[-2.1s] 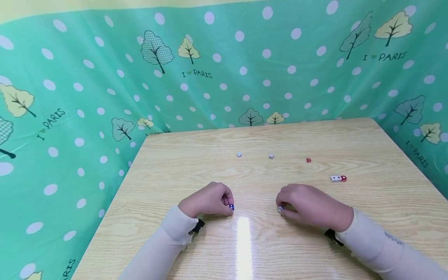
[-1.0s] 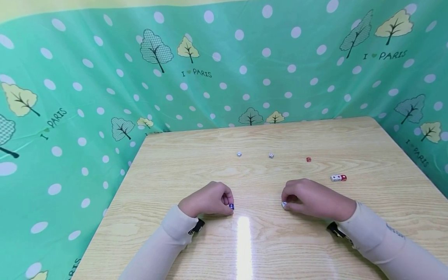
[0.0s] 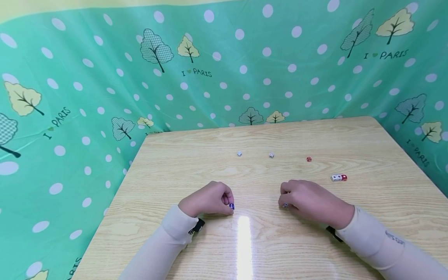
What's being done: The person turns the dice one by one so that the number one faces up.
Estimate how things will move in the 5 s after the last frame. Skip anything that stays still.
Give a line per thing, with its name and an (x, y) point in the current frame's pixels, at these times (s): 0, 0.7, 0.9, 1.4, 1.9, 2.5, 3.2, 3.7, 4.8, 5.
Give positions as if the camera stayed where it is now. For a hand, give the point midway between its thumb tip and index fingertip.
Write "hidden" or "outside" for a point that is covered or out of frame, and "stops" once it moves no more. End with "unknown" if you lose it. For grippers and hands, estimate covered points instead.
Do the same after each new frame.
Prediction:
small white die: (286, 205) (281, 208) (281, 209) (279, 208) (281, 209) (281, 209) (281, 208) (283, 208) (315, 182) (319, 180)
right hand: (284, 209) (281, 212) (280, 213) (280, 212) (281, 212) (281, 212) (281, 212) (282, 211) (314, 187) (318, 185)

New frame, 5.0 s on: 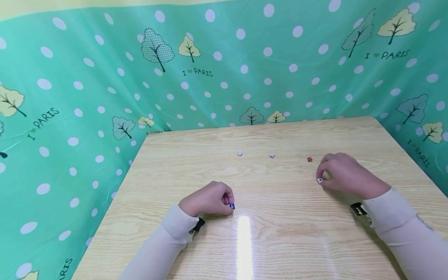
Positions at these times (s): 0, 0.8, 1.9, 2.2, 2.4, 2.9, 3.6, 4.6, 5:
small white die: (320, 180) (330, 178) stops
right hand: (319, 185) (330, 182) (331, 182) (327, 180) (321, 175) (295, 161) (271, 156) (270, 159) (273, 164)

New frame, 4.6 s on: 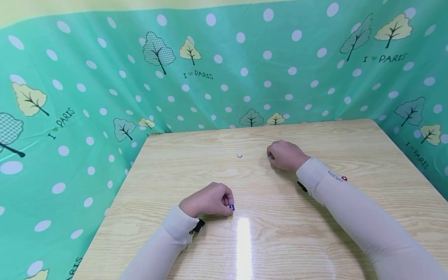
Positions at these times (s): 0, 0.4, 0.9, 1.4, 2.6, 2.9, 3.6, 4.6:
small white die: (270, 158) (272, 162) (277, 174) (281, 188) (280, 209) (280, 209) stops
right hand: (270, 160) (272, 165) (276, 177) (280, 191) (280, 212) stops

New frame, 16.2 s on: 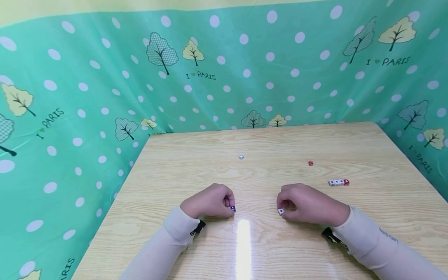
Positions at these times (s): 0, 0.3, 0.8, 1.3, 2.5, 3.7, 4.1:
small white die: (281, 211) (285, 208) (300, 197) (314, 189) (325, 183) stops
right hand: (280, 215) (285, 212) (301, 202) (313, 193) (325, 187) stops

